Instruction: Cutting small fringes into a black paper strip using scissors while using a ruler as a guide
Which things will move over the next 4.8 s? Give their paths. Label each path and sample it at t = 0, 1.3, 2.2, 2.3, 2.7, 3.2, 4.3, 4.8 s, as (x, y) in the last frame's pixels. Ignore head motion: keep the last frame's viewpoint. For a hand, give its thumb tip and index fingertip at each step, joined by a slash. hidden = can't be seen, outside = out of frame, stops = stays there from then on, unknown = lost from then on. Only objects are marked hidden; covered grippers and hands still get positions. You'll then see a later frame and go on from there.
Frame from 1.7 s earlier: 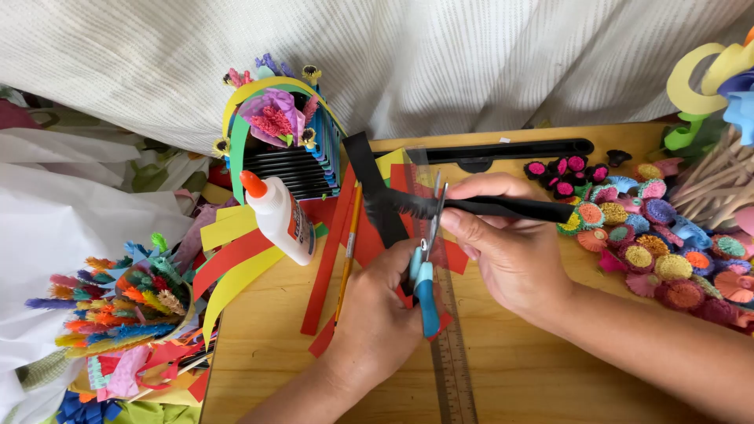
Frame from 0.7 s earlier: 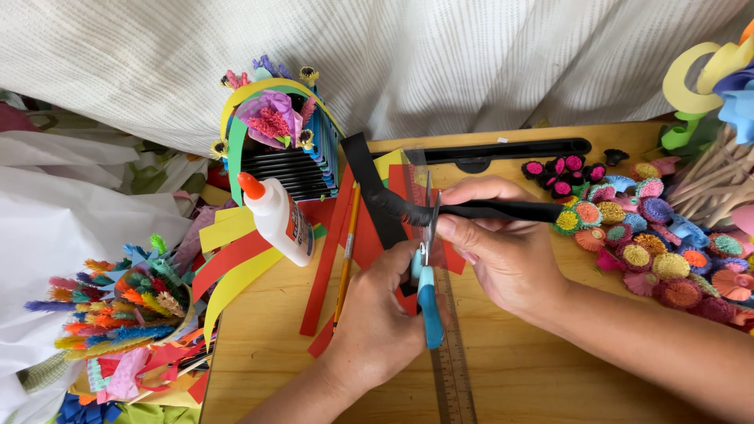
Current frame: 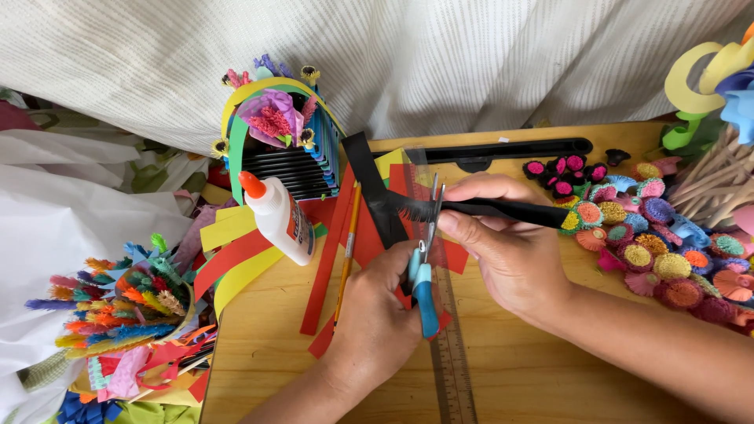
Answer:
blue-handled scissors: (423, 258) (423, 258) (426, 261) (427, 262) (426, 263) (416, 268) (434, 327) (434, 327)
fringed black paper strip: (469, 207) (467, 211) (466, 211) (465, 211) (465, 212) (496, 158) (438, 224) (426, 233)
left hand: (427, 291)/(422, 290) (431, 289)/(428, 283) (440, 299)/(431, 290) (441, 303)/(436, 292) (443, 308)/(438, 292) (382, 316)/(405, 264) (390, 227)/(394, 210) (392, 231)/(391, 235)
right hand: (444, 221)/(456, 198) (440, 224)/(452, 200) (443, 227)/(451, 201) (445, 227)/(449, 204) (441, 227)/(448, 202) (482, 171)/(485, 150) (425, 229)/(414, 217) (422, 228)/(409, 224)

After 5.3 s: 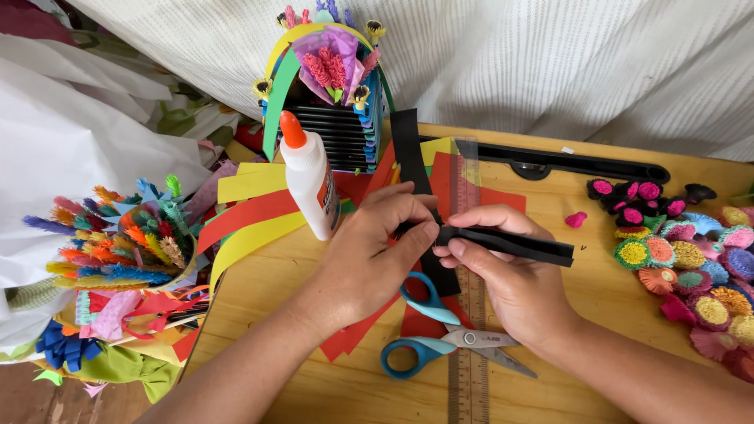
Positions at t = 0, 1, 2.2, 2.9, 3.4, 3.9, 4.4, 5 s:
fringed black paper strip: (471, 237) (481, 234) (477, 242) (482, 241) (497, 222) (514, 214) (526, 221) (522, 218)
left hand: (430, 226)/(435, 235) (431, 240)/(436, 236) (440, 239)/(440, 238) (446, 239)/(446, 235) (449, 240)/(447, 232) (439, 230)/(442, 226) (445, 247)/(447, 232) (438, 239)/(439, 230)
right hand: (450, 244)/(452, 222) (457, 245)/(459, 220) (460, 250)/(458, 219) (463, 250)/(467, 208) (494, 224)/(486, 208) (517, 217)/(500, 193) (490, 234)/(490, 200) (507, 231)/(491, 205)

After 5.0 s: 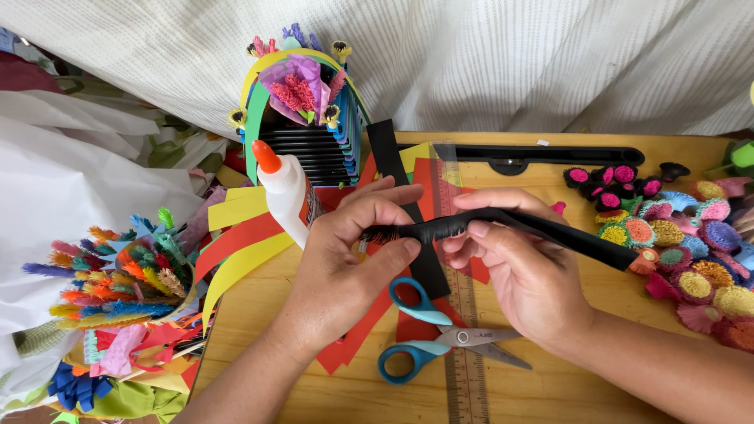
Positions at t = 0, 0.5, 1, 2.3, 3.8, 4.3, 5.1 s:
fringed black paper strip: (490, 216) (481, 215) (474, 219) (458, 234) (444, 240) (438, 244) (436, 240)
left hand: (412, 245)/(412, 237) (405, 247)/(403, 249) (394, 235)/(394, 235) (422, 244)/(422, 241) (424, 242)/(422, 234) (423, 244)/(421, 239) (417, 241)/(412, 234)
right hand: (479, 229)/(461, 207) (486, 220)/(466, 201) (471, 225)/(461, 205) (451, 244)/(448, 222) (442, 248)/(432, 229) (451, 249)/(432, 230) (466, 253)/(433, 216)

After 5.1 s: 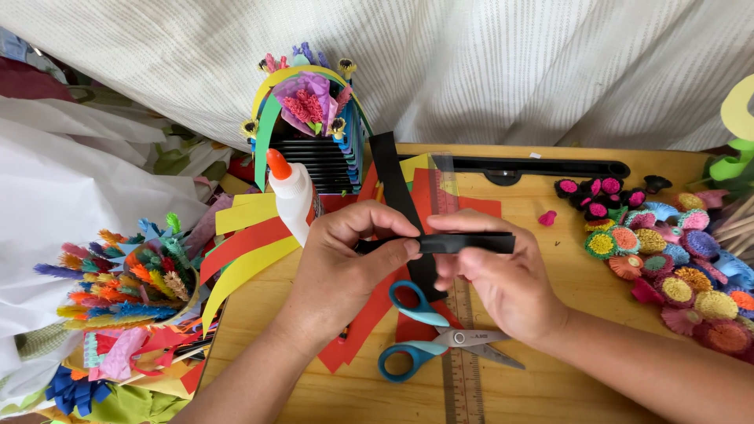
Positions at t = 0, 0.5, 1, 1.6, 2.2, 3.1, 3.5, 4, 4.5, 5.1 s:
blue-handled scissors: (449, 338) (449, 338) (449, 338) (453, 330) (466, 331) (460, 269) (458, 272) (455, 262) (446, 257) (445, 259)
fringed black paper strip: (436, 244) (469, 214) (496, 189) (501, 182) (511, 165) (526, 162) (525, 167) (505, 191) (492, 210) (489, 214)
left hand: (418, 244)/(414, 238) (403, 229)/(414, 222) (411, 360)/(421, 336) (407, 339)/(439, 312) (403, 331)/(448, 304) (485, 338)/(488, 263) (486, 331)/(471, 295) (463, 319)/(462, 274) (460, 315)/(452, 267) (461, 319)/(445, 274)
right hand: (464, 256)/(434, 222) (470, 222)/(465, 199) (498, 196)/(495, 177) (493, 189)/(506, 175) (502, 170)/(517, 156) (521, 167)/(527, 148) (516, 175)/(526, 157) (494, 200)/(504, 182) (479, 218)/(487, 197) (477, 222)/(484, 206)

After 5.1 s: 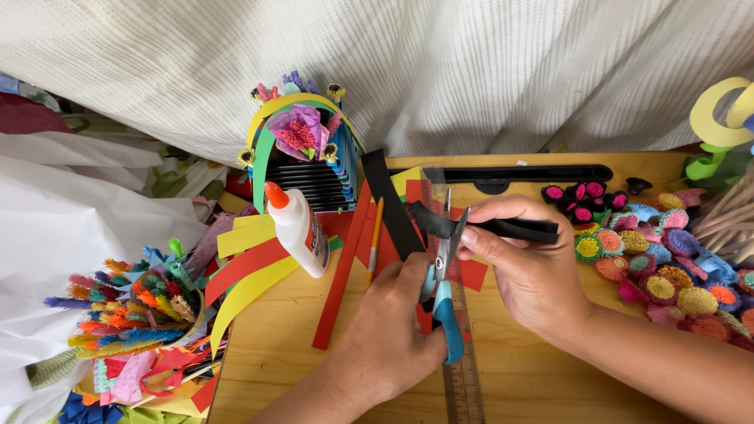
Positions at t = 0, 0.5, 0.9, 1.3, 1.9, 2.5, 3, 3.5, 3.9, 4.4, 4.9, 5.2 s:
left hand: (458, 328)/(440, 285) (446, 328)/(439, 286) (456, 329)/(440, 288) (443, 324)/(444, 285) (455, 329)/(438, 293) (445, 329)/(432, 306) (458, 334)/(438, 298) (457, 335)/(441, 295) (450, 336)/(440, 306) (453, 334)/(438, 300) (453, 331)/(433, 308) (453, 333)/(438, 298)

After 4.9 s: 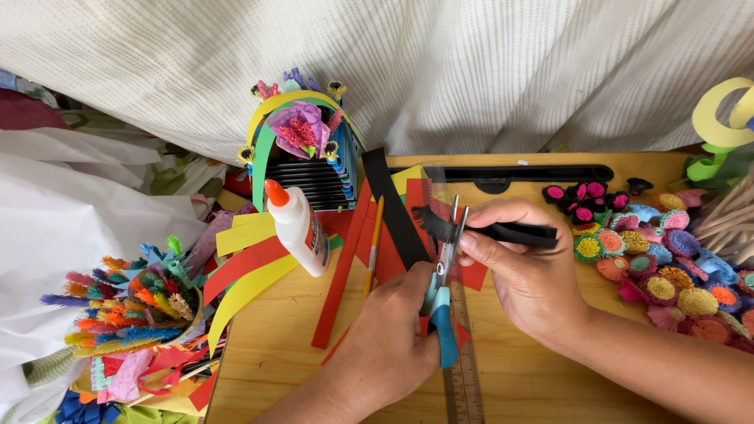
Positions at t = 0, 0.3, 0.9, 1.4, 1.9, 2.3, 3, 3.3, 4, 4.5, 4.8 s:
fringed black paper strip: (478, 232) (479, 232) (479, 232) (478, 233) (477, 234) (476, 235) (477, 234) (476, 232) (494, 220) (485, 227) (487, 232)
left hand: (453, 330)/(434, 307) (453, 332)/(439, 296) (451, 326)/(438, 303) (453, 328)/(437, 303) (451, 329)/(447, 299) (450, 330)/(451, 293) (452, 330)/(433, 307) (447, 328)/(435, 306) (432, 331)/(438, 269) (433, 325)/(436, 274) (437, 325)/(440, 270)
right hand: (465, 243)/(475, 225) (466, 244)/(476, 227) (466, 243)/(476, 226) (466, 244)/(474, 226) (465, 246)/(474, 227) (464, 246)/(474, 229) (465, 247)/(476, 226) (466, 245)/(474, 224) (479, 228)/(493, 210) (472, 236)/(484, 221) (468, 239)/(478, 228)

